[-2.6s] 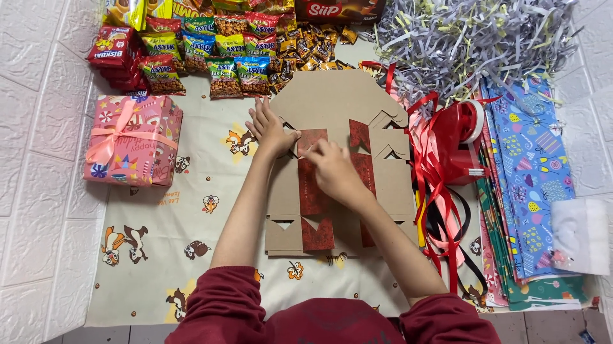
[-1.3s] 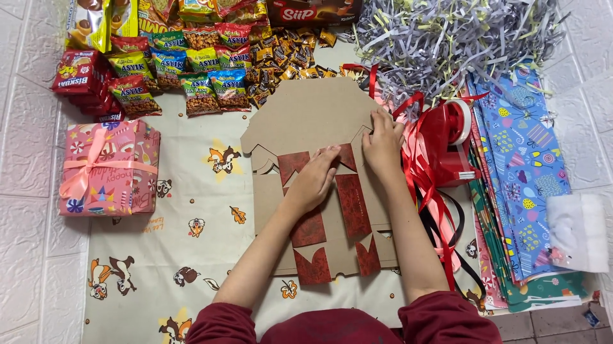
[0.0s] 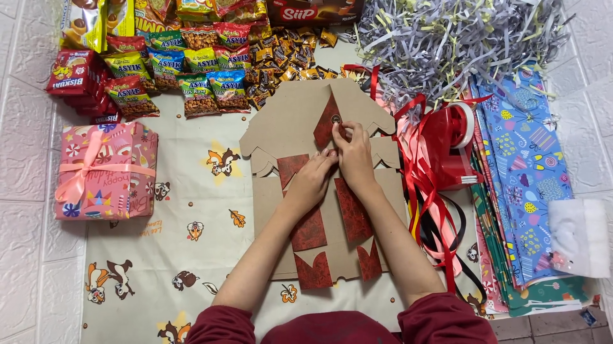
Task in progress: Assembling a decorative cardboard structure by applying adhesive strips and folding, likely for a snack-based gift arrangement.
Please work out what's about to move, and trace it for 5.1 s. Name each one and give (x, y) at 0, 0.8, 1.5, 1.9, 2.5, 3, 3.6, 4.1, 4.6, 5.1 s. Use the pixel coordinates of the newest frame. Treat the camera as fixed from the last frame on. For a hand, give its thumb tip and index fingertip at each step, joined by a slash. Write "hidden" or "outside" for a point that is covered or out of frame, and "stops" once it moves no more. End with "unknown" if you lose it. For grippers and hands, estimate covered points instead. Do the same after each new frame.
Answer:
left hand: (327, 171)/(338, 159) (311, 167)/(329, 147) (326, 145)/(334, 119) stops
right hand: (340, 147)/(332, 126) (332, 151)/(337, 124) (348, 147)/(338, 123) (353, 131)/(339, 103) (353, 133)/(338, 102) (338, 123)/(340, 96) (348, 132)/(342, 111) (353, 143)/(344, 124) (358, 160)/(348, 142) (354, 159)/(348, 143)

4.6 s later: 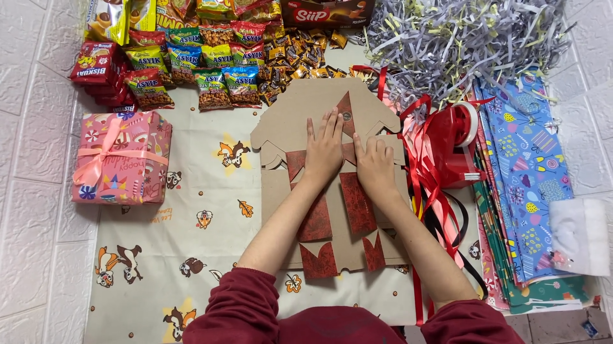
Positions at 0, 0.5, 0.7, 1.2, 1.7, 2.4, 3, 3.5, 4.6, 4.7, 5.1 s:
left hand: (335, 141)/(341, 115) (335, 141)/(341, 115) (335, 142)/(342, 116) (334, 141)/(337, 112) (336, 137)/(331, 108) (248, 128)/(254, 119) (279, 128)/(264, 116) (282, 130)/(275, 118) (300, 129)/(298, 115) (300, 131)/(299, 115) (302, 137)/(302, 120)
right hand: (365, 156)/(355, 137) (361, 154)/(355, 139) (358, 152)/(355, 138) (351, 131)/(346, 106) (337, 125)/(335, 99) (333, 123)/(333, 98) (333, 123)/(332, 101) (333, 124)/(332, 101) (322, 136)/(303, 116) (330, 134)/(312, 110) (319, 133)/(301, 114)

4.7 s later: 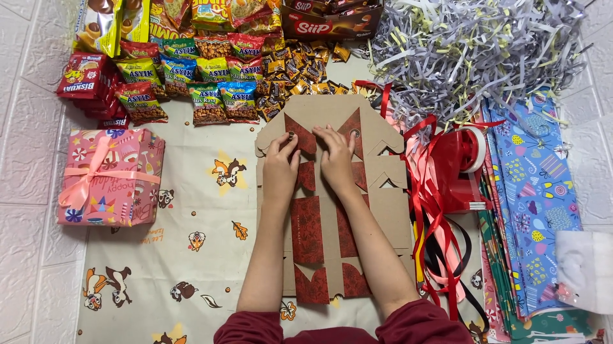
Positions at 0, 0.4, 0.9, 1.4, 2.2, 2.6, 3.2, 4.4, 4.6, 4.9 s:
left hand: (298, 153)/(297, 136) (300, 157)/(300, 140) (299, 163)/(294, 136) (304, 152)/(293, 123) (305, 145)/(293, 115) (281, 151)/(293, 139) (275, 173)/(290, 158) (291, 163)/(296, 152) (296, 168)/(300, 156) (294, 165)/(300, 158)
right hand: (329, 155)/(311, 130) (317, 153)/(300, 134) (318, 157)/(300, 132) (318, 152)/(300, 136) (322, 154)/(301, 132) (319, 154)/(301, 131) (319, 155)/(300, 132) (324, 145)/(313, 124) (308, 150)/(312, 128) (309, 157)/(302, 140)

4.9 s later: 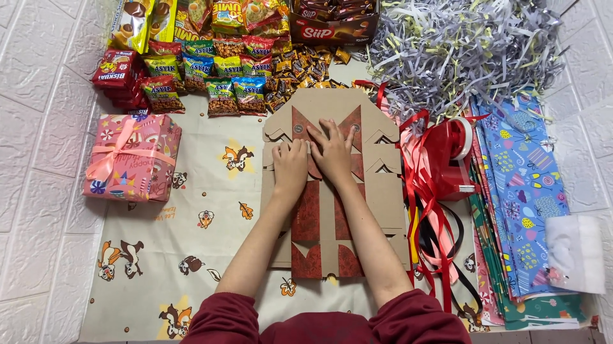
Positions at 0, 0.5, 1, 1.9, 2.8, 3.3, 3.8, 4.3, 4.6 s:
left hand: (299, 151)/(304, 145) (304, 123)/(302, 103) (313, 123)/(298, 101) (313, 113)/(302, 102) (318, 117)/(323, 114) (329, 126)/(333, 113) (329, 128)/(332, 110) (330, 128)/(334, 108) (329, 126)/(342, 113)
right hand: (312, 144)/(306, 129) (315, 139)/(311, 126) (347, 125)/(331, 116) (356, 122)/(360, 91) (351, 122)/(339, 91) (351, 121)/(337, 93) (352, 117)/(335, 104) (353, 125)/(348, 94) (350, 104)/(345, 98)

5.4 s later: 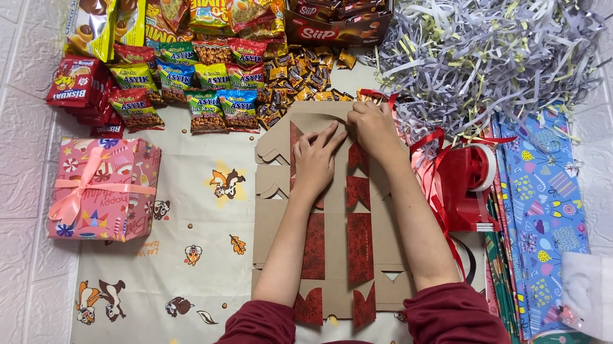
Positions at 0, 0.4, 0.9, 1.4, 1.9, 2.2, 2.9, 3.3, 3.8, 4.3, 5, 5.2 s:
left hand: (328, 152)/(345, 136) (330, 151)/(331, 133) (327, 154)/(316, 127) (331, 151)/(314, 129) (326, 153)/(316, 119) (331, 147)/(320, 123) (331, 146)/(323, 121) (332, 147)/(324, 126) stops
right hand: (353, 121)/(352, 127) (330, 122)/(329, 115) (318, 121)/(315, 120) (326, 126)/(319, 131) (329, 120)/(320, 112) (365, 128)/(354, 106) (368, 131)/(350, 122) (353, 134)/(332, 123) (357, 141)/(332, 127) (348, 118)/(373, 101) (346, 121)/(371, 105) (356, 119)/(371, 106)

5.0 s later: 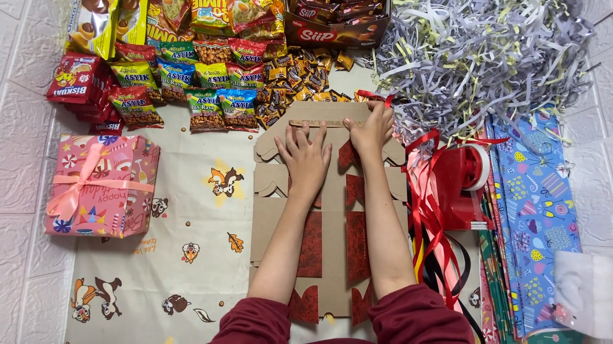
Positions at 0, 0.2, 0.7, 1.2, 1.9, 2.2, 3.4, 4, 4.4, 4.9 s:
left hand: (330, 146)/(324, 125) (331, 146)/(324, 125) (331, 146)/(324, 125) (331, 146)/(324, 125) (331, 146)/(324, 125) (326, 140)/(306, 121) (309, 152)/(304, 123) (325, 148)/(302, 124) (326, 147)/(302, 124) (293, 132)/(289, 120)
right hand: (345, 121)/(369, 106) (354, 120)/(369, 107) (354, 120)/(369, 107) (353, 119)/(370, 103) (338, 142)/(330, 130) (344, 135)/(330, 131) (331, 147)/(304, 119) (337, 147)/(320, 122) (354, 147)/(330, 120) (369, 153)/(376, 145)

